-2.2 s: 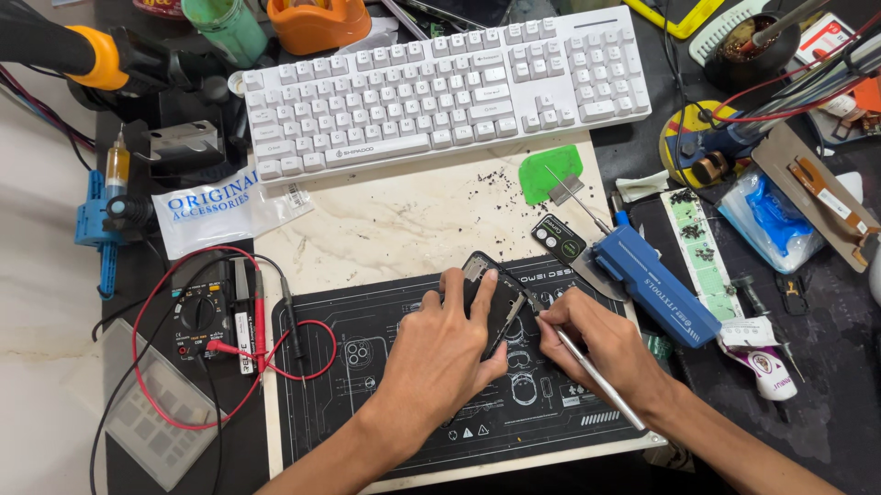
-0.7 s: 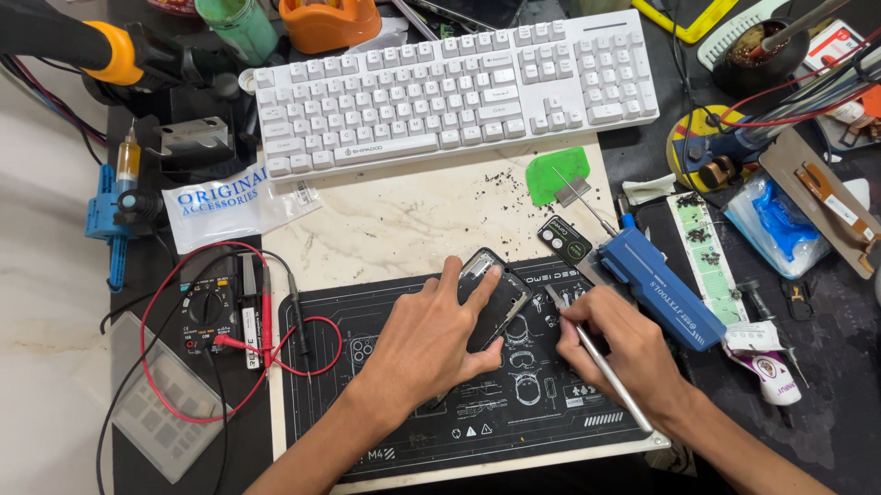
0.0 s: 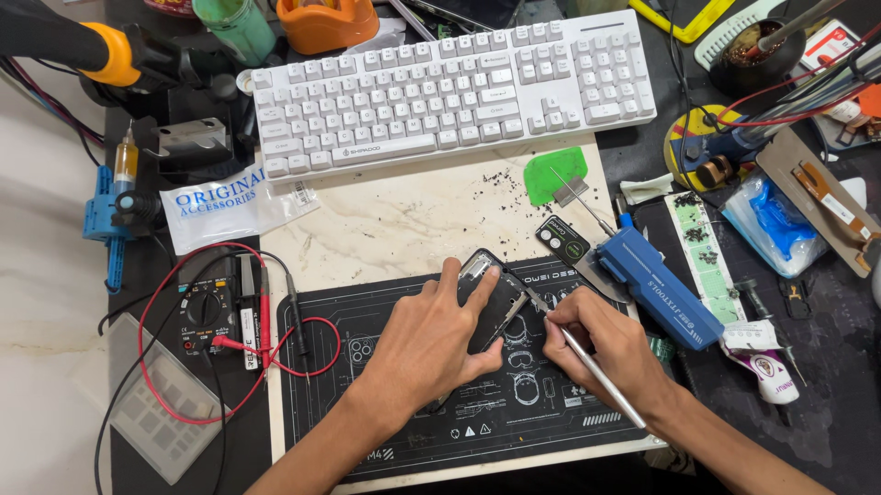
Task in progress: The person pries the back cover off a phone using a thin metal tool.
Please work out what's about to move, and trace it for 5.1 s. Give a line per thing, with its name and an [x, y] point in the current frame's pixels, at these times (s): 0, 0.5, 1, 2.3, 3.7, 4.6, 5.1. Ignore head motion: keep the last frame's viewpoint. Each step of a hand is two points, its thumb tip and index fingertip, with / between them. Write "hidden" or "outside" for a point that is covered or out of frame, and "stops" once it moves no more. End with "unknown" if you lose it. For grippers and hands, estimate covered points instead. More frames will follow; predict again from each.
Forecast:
thin silver metal blade tool: [586, 359] [584, 355] [583, 354] [580, 345] [571, 334] [564, 330] [562, 327]
right hand: [544, 334]/[554, 321] [542, 332]/[550, 314] [541, 330]/[547, 310] [534, 323]/[547, 305] [530, 320]/[542, 302] [527, 317]/[539, 299] [523, 316]/[536, 298]

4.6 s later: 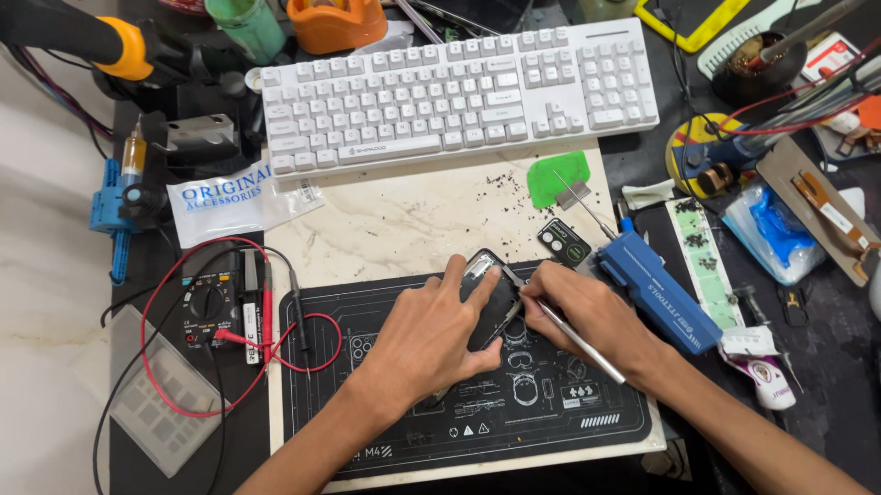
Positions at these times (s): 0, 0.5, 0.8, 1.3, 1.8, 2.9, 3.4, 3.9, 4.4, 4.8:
thin silver metal blade tool: [566, 327] [563, 324] [568, 326] [567, 323] [556, 315] [598, 346] [595, 352] [586, 349] [603, 350] [585, 355]
right hand: [528, 314]/[541, 297] [525, 313]/[539, 295] [524, 309]/[539, 293] [521, 309]/[534, 291] [517, 303]/[530, 287] [554, 322]/[557, 297] [550, 332]/[555, 310] [547, 330]/[555, 315] [551, 327]/[557, 313] [544, 332]/[553, 317]

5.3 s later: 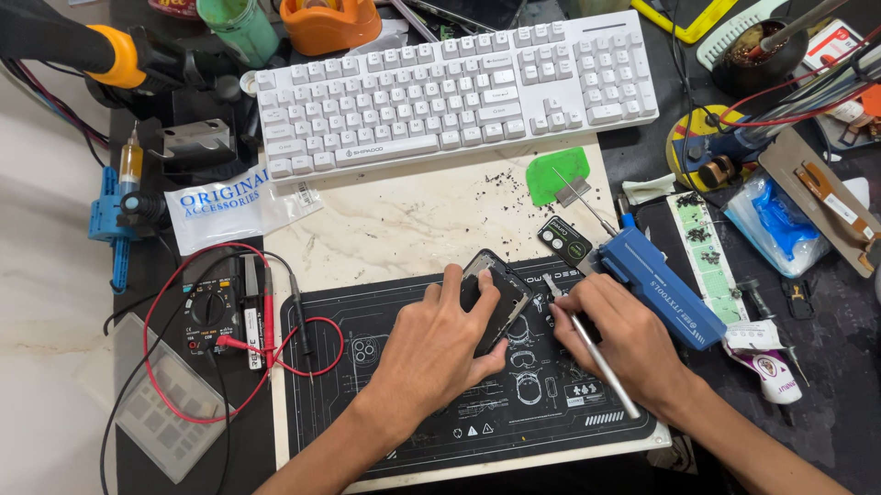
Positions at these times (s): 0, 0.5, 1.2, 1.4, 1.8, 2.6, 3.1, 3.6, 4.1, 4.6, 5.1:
black smartphone body: [498, 307] [492, 295] [489, 305] [490, 305] [490, 304] [480, 304] [501, 332] [498, 330] [493, 327] stops
thin silver metal blade tool: [591, 346] [604, 353] [590, 360] [585, 367] [586, 350] [602, 337] [597, 365] [578, 350] [579, 343] [586, 345] [578, 341]
left hand: [504, 347]/[481, 280] [492, 339]/[480, 272] [487, 336]/[485, 288] [476, 336]/[481, 287] [499, 345]/[479, 278] [492, 343]/[478, 274] [513, 375]/[512, 300] [511, 378]/[509, 303] [498, 374]/[510, 301] [491, 376]/[509, 302] [485, 379]/[504, 307]
right hand: [559, 317]/[573, 307] [559, 316]/[569, 296] [543, 325]/[558, 317] [539, 326]/[555, 315] [542, 325]/[549, 306] [550, 308]/[556, 294] [553, 333]/[562, 319] [542, 332]/[548, 312] [540, 322]/[547, 306] stops

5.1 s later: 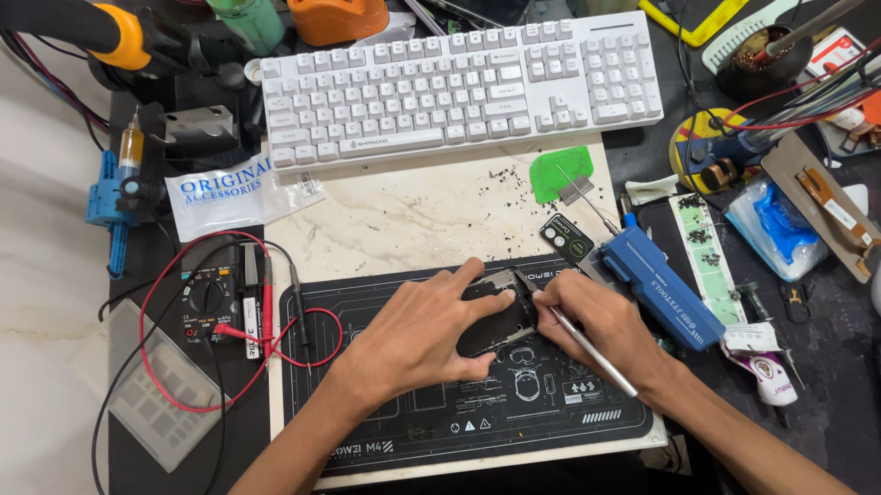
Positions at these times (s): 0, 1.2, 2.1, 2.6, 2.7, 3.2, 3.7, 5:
black smartphone body: [486, 319] [478, 309] [459, 295] [456, 287] stops
thin silver metal blade tool: [578, 336] [588, 332] [610, 368] [623, 349] [629, 358] [607, 362] [608, 352] [609, 364]
left hand: [484, 371]/[505, 300] [476, 353]/[506, 291] [468, 330]/[512, 307] [457, 315]/[506, 302] [458, 317]/[504, 302] [454, 312]/[503, 301] [450, 315]/[503, 304] [453, 307]/[500, 303]
right hand: [538, 317]/[549, 303] [542, 312]/[552, 296] [558, 340]/[566, 322] [564, 320]/[568, 304] [566, 326]/[573, 314] [557, 341]/[562, 321] [557, 336]/[560, 315] [557, 336]/[566, 322]

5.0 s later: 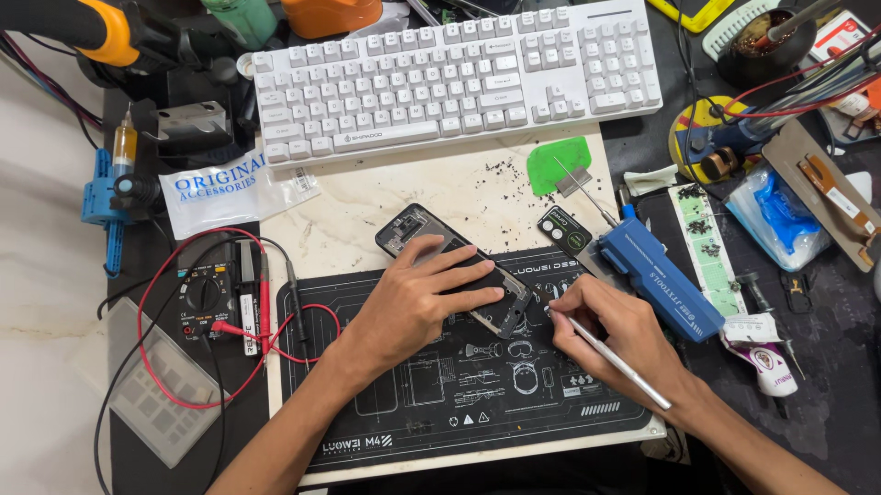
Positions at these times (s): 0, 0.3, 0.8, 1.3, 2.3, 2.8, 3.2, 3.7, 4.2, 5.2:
left hand: [450, 297]/[497, 292] [449, 299]/[496, 292] [452, 295]/[497, 292] [448, 302]/[495, 293] [450, 300]/[496, 293] [458, 305]/[497, 289] [468, 318]/[503, 294] [451, 298]/[497, 293] stops

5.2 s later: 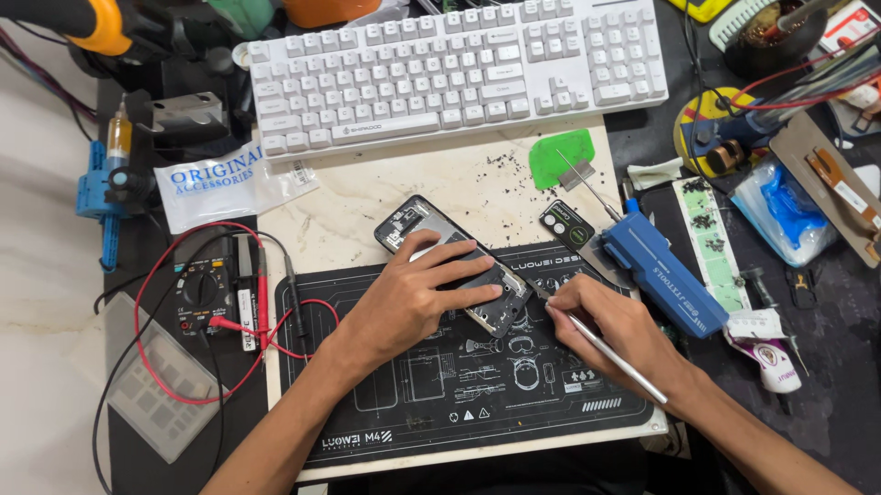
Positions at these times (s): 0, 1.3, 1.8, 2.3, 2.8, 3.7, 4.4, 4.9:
thin silver metal blade tool: [600, 345] [590, 339] [605, 348] [601, 345] [594, 338] [598, 352] [587, 346] [576, 328]
right hand: [555, 322]/[559, 306] [544, 315]/[548, 299] [554, 322]/[562, 308] [551, 320]/[556, 304] [548, 318]/[550, 298] [548, 326]/[557, 311] [542, 323]/[546, 305] [533, 314]/[540, 296]

